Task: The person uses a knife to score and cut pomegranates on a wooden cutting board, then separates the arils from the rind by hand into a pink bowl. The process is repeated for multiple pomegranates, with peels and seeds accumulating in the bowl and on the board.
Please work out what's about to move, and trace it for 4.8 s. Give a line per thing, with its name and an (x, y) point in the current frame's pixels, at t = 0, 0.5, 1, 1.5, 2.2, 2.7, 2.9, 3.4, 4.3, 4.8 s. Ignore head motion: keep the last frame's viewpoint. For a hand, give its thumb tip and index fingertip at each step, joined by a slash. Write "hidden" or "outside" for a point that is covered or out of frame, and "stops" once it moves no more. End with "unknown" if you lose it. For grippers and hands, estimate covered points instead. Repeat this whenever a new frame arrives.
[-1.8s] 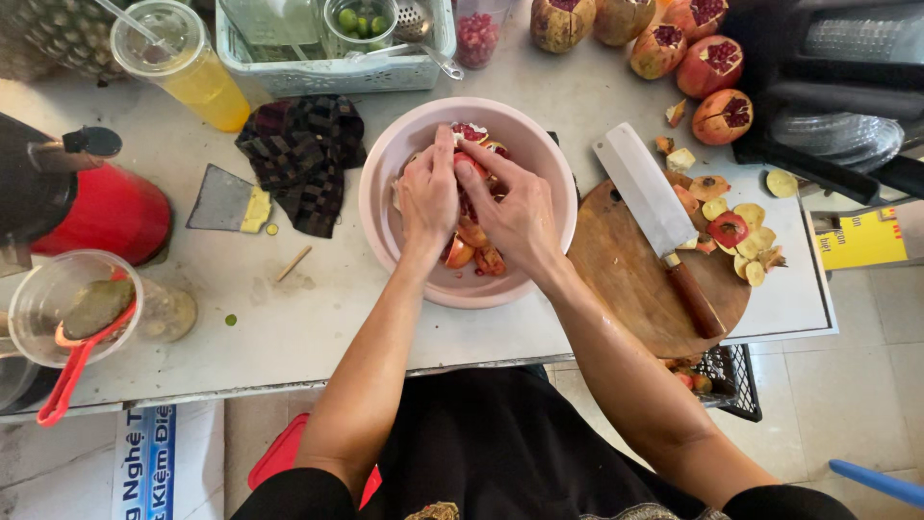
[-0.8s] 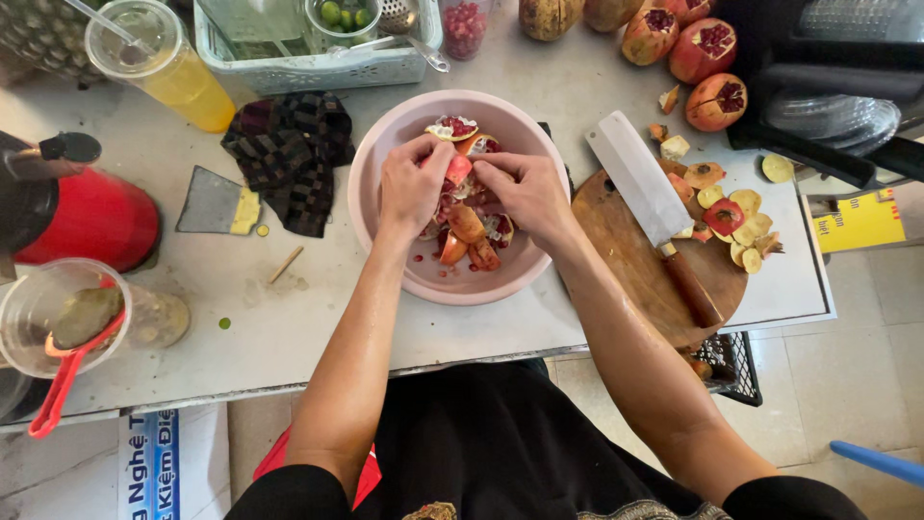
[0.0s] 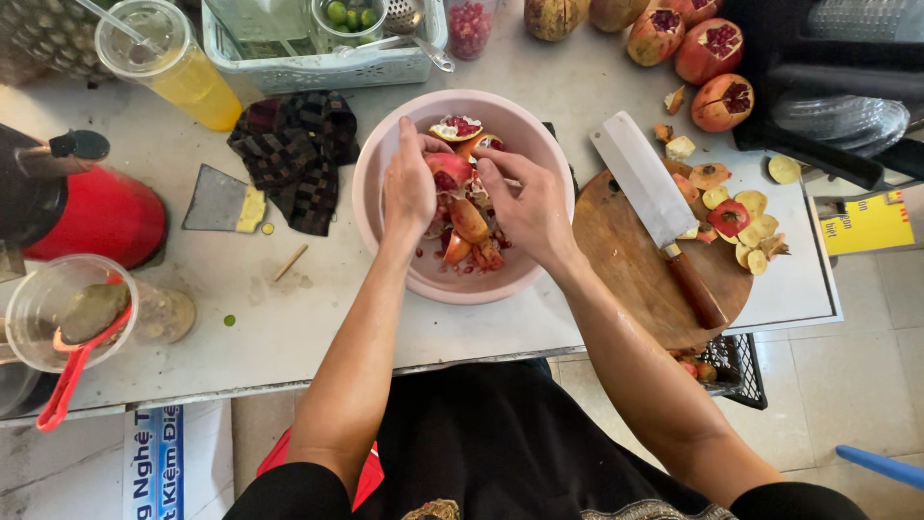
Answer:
left hand: (402, 123)/(449, 157) (445, 124)/(460, 142) (413, 132)/(440, 140) (397, 118)/(432, 147) (439, 128)/(450, 124) (455, 142)/(455, 176) (438, 138)/(465, 157) (444, 150)/(438, 166) (451, 244)/(421, 247) (466, 263)/(433, 251)
right hand: (483, 164)/(477, 147) (466, 160)/(460, 142) (519, 140)/(488, 131) (468, 192)/(486, 164) (461, 160)/(455, 151) (471, 171)/(461, 163) (498, 151)/(470, 155) (472, 183)/(484, 155) (474, 270)/(492, 234) (478, 259)/(486, 218)

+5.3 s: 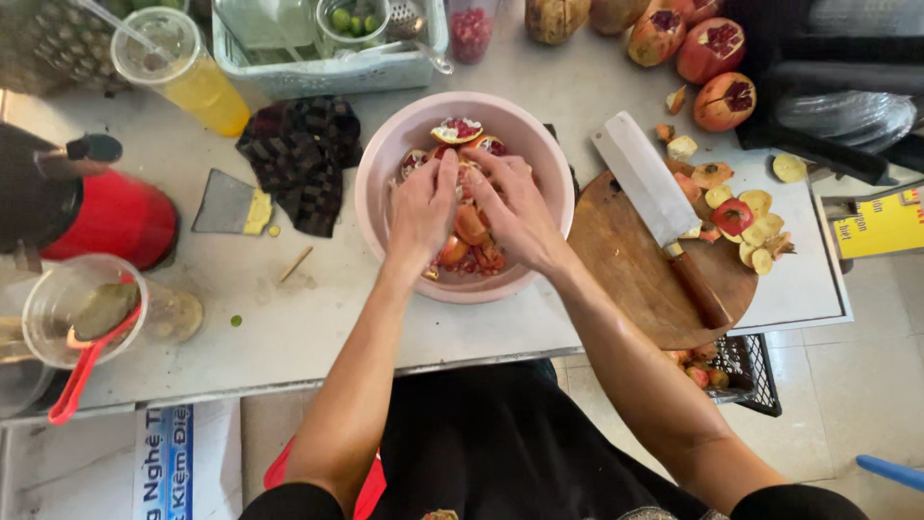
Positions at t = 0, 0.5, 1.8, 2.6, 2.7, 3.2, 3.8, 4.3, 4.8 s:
orange-red scored pomegranate: (725, 101) (725, 101) (725, 101) (729, 97) (730, 97) (526, 138) (469, 161) (473, 172) (454, 164)
left hand: (449, 158)/(454, 182) (461, 154)/(464, 172) (467, 135)/(440, 139) (492, 60)/(499, 70) (476, 72)/(486, 84) (503, 91)/(499, 117) (434, 125)/(455, 139) (473, 149)/(467, 161) (450, 136)/(449, 150)
right hand: (474, 189)/(472, 157) (483, 155)/(477, 164) (480, 141)/(487, 117) (691, 111)/(762, 81) (693, 108)/(762, 77) (503, 175)/(538, 95) (478, 133)/(474, 128) (503, 123)/(477, 133) (463, 151)/(460, 133)

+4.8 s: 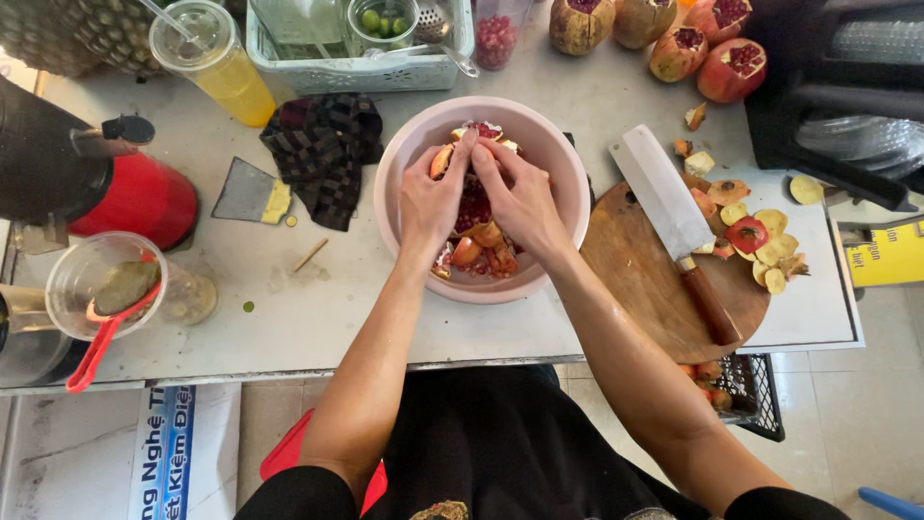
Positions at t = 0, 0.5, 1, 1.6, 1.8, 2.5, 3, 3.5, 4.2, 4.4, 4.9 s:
orange-red scored pomegranate: (471, 168) (443, 173) (460, 182) (459, 172) (448, 175) (478, 176) (467, 175) (464, 168) (480, 170) (485, 169) (488, 174)
left hand: (468, 140)/(466, 155) (403, 114)/(433, 124) (461, 134)/(456, 170) (416, 120)/(448, 125) (418, 123)/(444, 129) (463, 108)/(472, 146) (430, 120)/(466, 128) (434, 129)/(466, 133) (439, 120)/(484, 147) (466, 122)/(481, 166) (480, 147)/(472, 184)
right hand: (480, 155)/(477, 139) (495, 171)/(484, 152) (500, 175)/(500, 159) (537, 158)/(509, 148) (502, 208)/(503, 188) (492, 167)/(480, 152) (552, 139)/(520, 137) (514, 177)/(539, 139) (506, 152)/(484, 151) stops

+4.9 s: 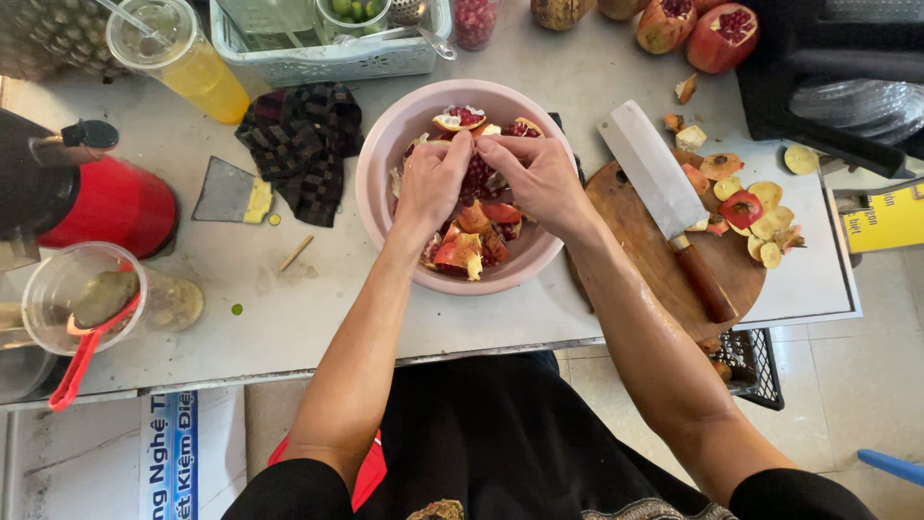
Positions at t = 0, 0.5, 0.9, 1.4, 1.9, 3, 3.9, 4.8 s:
orange-red scored pomegranate: (475, 163) (468, 162) (467, 148) (475, 141) (461, 149) hidden hidden hidden
large yellow-brown scored pomegranate: (560, 7) (560, 7) (560, 7) (560, 7) outside (572, 42) (492, 157) (489, 144)
left hand: (465, 134)/(460, 173) (446, 135)/(470, 160) (396, 125)/(451, 134) (464, 114)/(436, 131) (444, 88)/(439, 92) (499, 82)/(498, 89) (425, 108)/(452, 114) (397, 113)/(436, 105)
right hand: (486, 144)/(473, 145) (497, 144)/(475, 148) (546, 132)/(512, 124) (499, 144)/(499, 125) (557, 6)/outside (552, 115)/(608, 12) (561, 114)/(521, 110) (583, 109)/(526, 101)

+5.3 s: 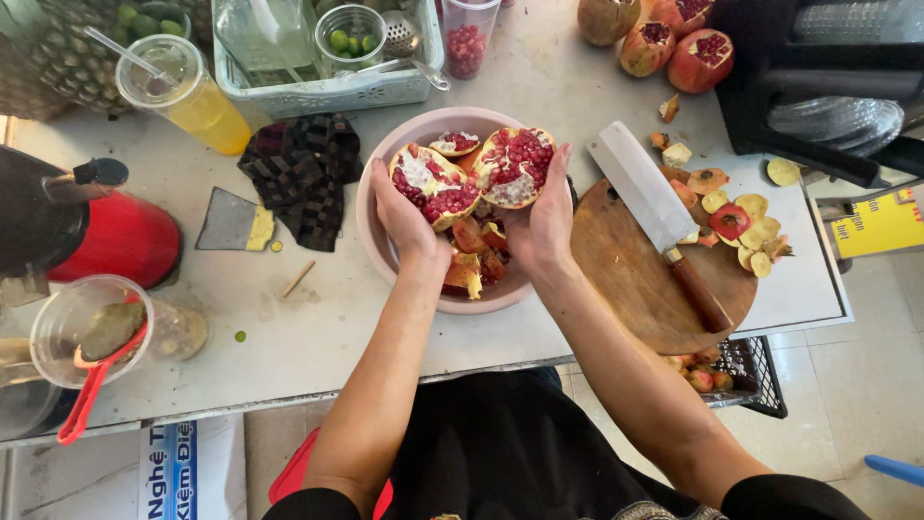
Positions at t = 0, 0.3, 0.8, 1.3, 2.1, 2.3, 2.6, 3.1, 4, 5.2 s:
large yellow-brown scored pomegranate: (475, 175) (471, 175) (472, 187) (476, 176) (484, 165) (489, 161) (483, 163) (437, 171) (419, 222) (469, 176)
left hand: (372, 168)/(402, 149) (349, 159)/(380, 146) (434, 178)/(424, 196) (461, 132)/(458, 157) (421, 130)/(460, 139) (407, 128)/(446, 132) (439, 138)/(442, 136) (445, 138)/(422, 134) (388, 117)/(378, 122) (423, 140)/(443, 142)
right hand: (572, 148)/(524, 137) (578, 141)/(530, 138) (516, 145)/(496, 141) (482, 159)/(466, 159) (556, 123)/(514, 119) (577, 128)/(535, 115) (559, 137)/(534, 118) (449, 229)/(476, 185) (392, 251)/(402, 207) (533, 137)/(503, 136)

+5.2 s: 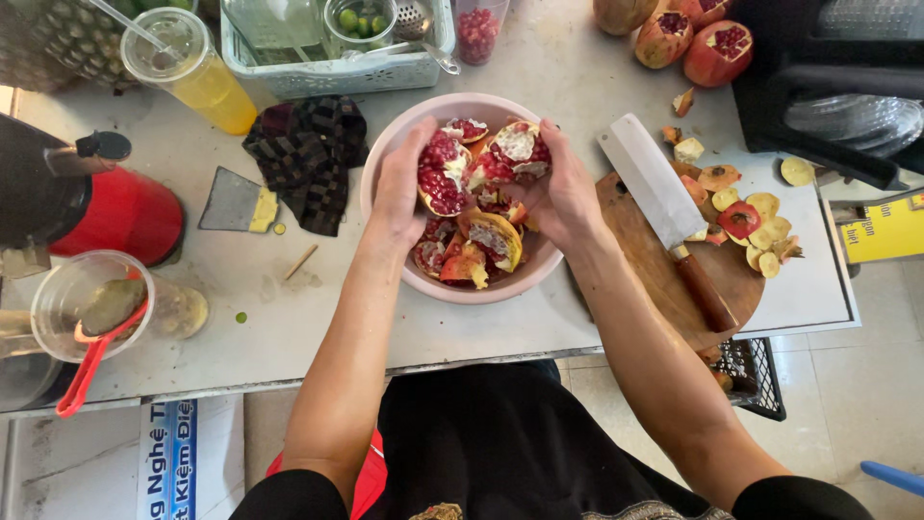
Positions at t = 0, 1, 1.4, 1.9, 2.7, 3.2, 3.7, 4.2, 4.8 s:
left hand: (431, 124)/(451, 127) (435, 87)/(462, 121) (460, 106)/(461, 153) (393, 116)/(427, 125) (423, 166)/(412, 162) (373, 264)/(370, 261) (434, 292)/(426, 289) (489, 246)/(481, 239) (712, 90)/(702, 86)
right hand: (545, 125)/(513, 123) (463, 148)/(467, 121) (486, 127)/(478, 126) (533, 110)/(505, 116) (474, 181)/(489, 152) (442, 291)/(440, 267) (477, 322)/(465, 305) (513, 248)/(512, 230) (731, 73)/(787, 38)

